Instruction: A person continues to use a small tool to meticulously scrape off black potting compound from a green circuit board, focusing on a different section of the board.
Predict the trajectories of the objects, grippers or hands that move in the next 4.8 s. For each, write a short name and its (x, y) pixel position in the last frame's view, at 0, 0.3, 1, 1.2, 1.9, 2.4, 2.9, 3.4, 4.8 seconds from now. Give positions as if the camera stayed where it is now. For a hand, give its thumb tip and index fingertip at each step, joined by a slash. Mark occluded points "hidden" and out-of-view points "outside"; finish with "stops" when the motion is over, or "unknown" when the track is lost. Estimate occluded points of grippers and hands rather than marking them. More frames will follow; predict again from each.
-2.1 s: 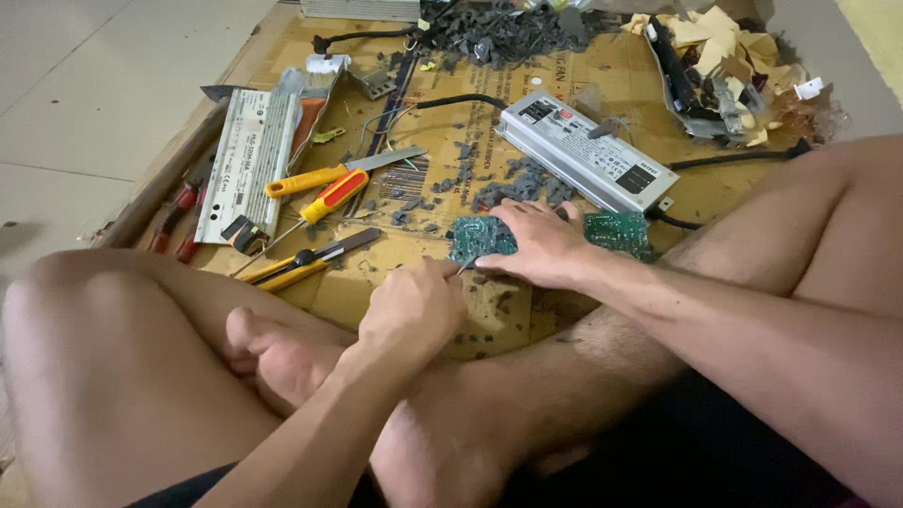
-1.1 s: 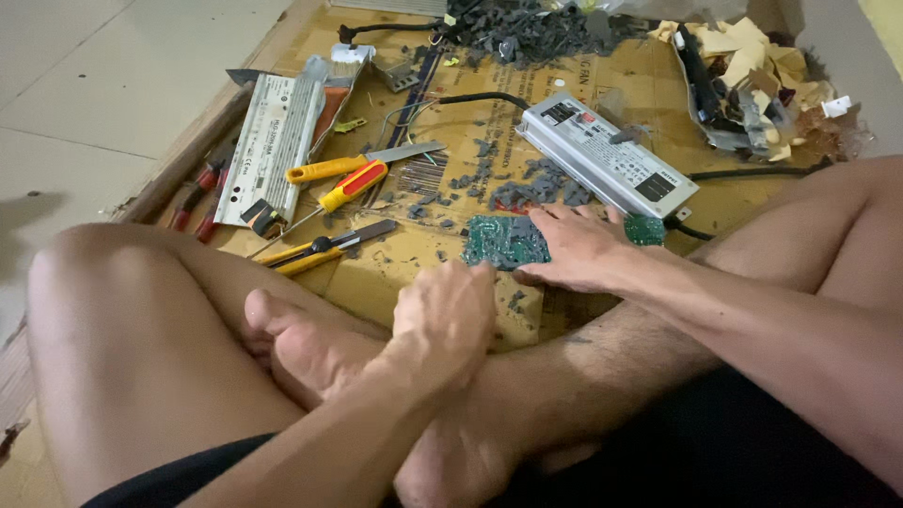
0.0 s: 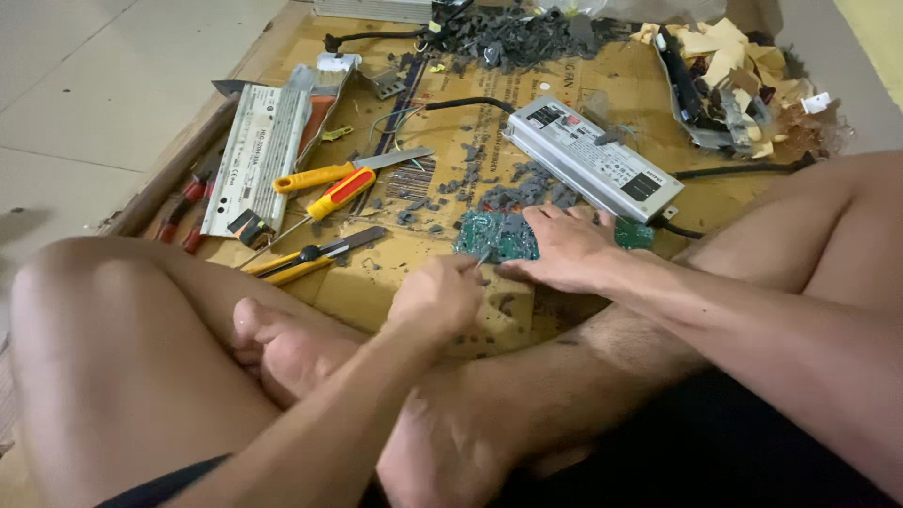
green circuit board: (545, 236) (542, 236) (543, 237) (542, 234) (535, 251) stops
small metal scraping tool: (478, 261) (472, 259) (484, 259) (482, 260) (467, 264) (466, 259) (469, 251) (467, 256) (466, 242)
left hand: (466, 275)/(477, 283) (467, 283)/(476, 290) (469, 264)/(475, 284) (468, 268)/(475, 294) (449, 290)/(464, 291) (448, 272)/(460, 296) (447, 262)/(460, 283) (445, 282)/(463, 296) (443, 254)/(460, 255)
right hand: (502, 266)/(527, 213) (508, 267)/(523, 217) (491, 264)/(524, 216) (500, 260)/(522, 217) (492, 287)/(502, 221) (491, 285)/(503, 224) (487, 285)/(503, 225) (498, 280)/(508, 220) (485, 280)/(506, 221)

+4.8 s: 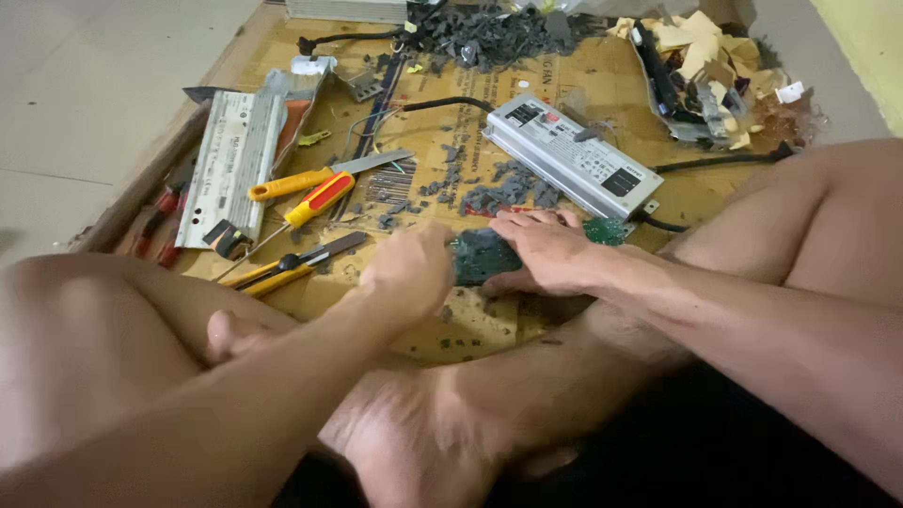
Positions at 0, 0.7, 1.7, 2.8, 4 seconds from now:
small metal scraping tool: (453, 243) (457, 257) (444, 265) (445, 251) (455, 256)
left hand: (430, 255)/(447, 256) (441, 286)/(459, 286) (442, 279)/(441, 295) (429, 287)/(438, 288) (454, 277)/(465, 268)

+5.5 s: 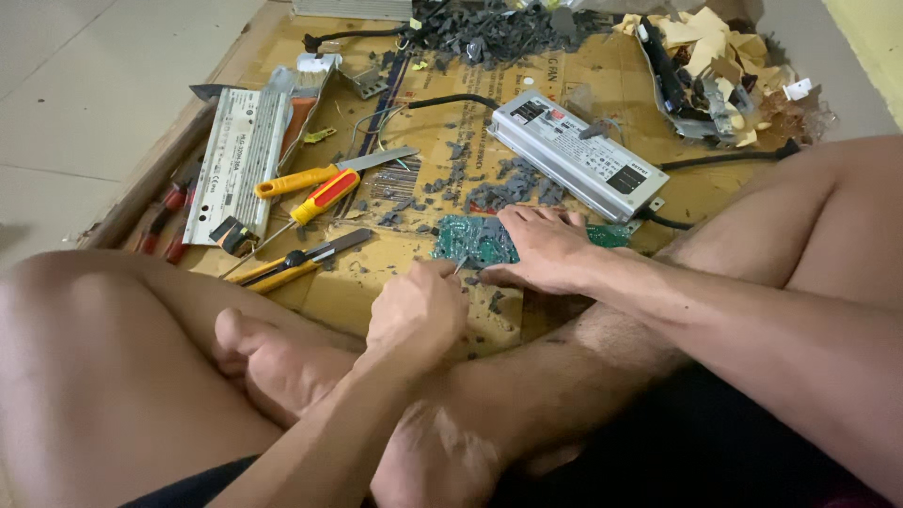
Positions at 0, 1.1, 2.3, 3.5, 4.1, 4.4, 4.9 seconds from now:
small metal scraping tool: (460, 264) (455, 258) (446, 265) (442, 258) (441, 253) (443, 254) (446, 247)
left hand: (449, 283)/(461, 293) (434, 275)/(443, 291) (434, 293)/(438, 305) (425, 283)/(438, 286) (426, 287)/(440, 277) (435, 270)/(446, 265) (447, 263)/(451, 257)
right hand: (473, 264)/(500, 218) (475, 266)/(500, 223) (483, 261)/(503, 212) (483, 257)/(507, 215) (479, 256)/(508, 209) (485, 255)/(507, 209) (491, 253)/(515, 214)

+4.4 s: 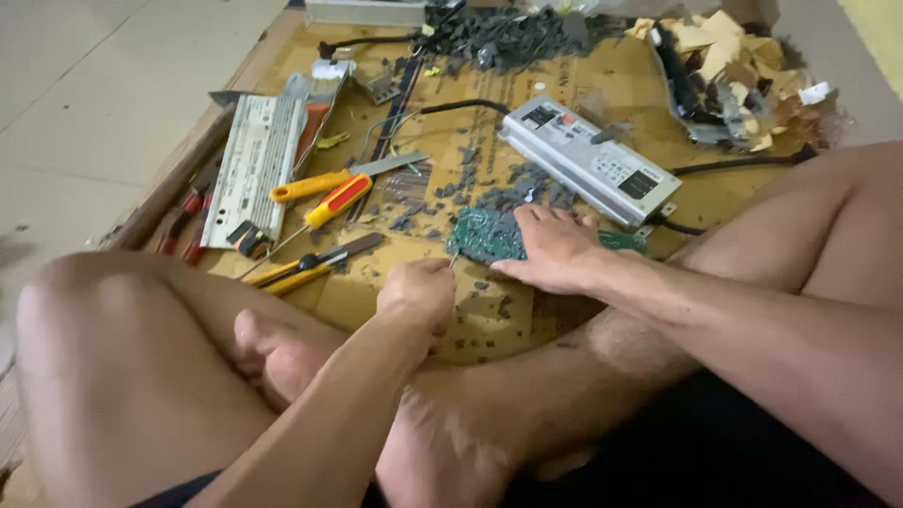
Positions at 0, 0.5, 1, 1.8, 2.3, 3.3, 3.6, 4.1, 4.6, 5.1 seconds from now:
small metal scraping tool: (453, 260) (456, 252) (437, 251) (451, 284) (449, 284) (448, 285) (449, 284) (448, 284) (449, 280) (445, 274)
left hand: (445, 275)/(455, 270) (457, 268)/(461, 262) (427, 266)/(438, 275) (443, 293)/(444, 296) (438, 293)/(439, 299) (433, 305)/(440, 310) (434, 310)/(442, 310) (436, 296)/(450, 294) (439, 300)/(448, 296) (434, 287)/(443, 291)
right hand: (495, 260)/(517, 215) (500, 259)/(525, 219) (490, 268)/(519, 214) (448, 271)/(477, 216) (459, 268)/(478, 217) stops

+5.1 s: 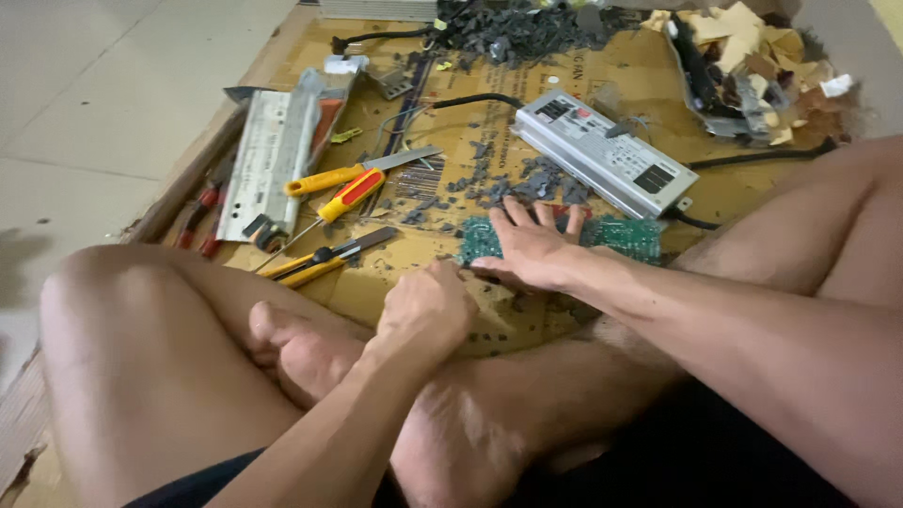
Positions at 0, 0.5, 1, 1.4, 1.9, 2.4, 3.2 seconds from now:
left hand: (450, 281)/(458, 285) (450, 289)/(458, 293) (448, 293)/(451, 293) (455, 290)/(465, 288) (464, 289)/(458, 297) (450, 297)/(456, 287) (463, 265)/(456, 278)

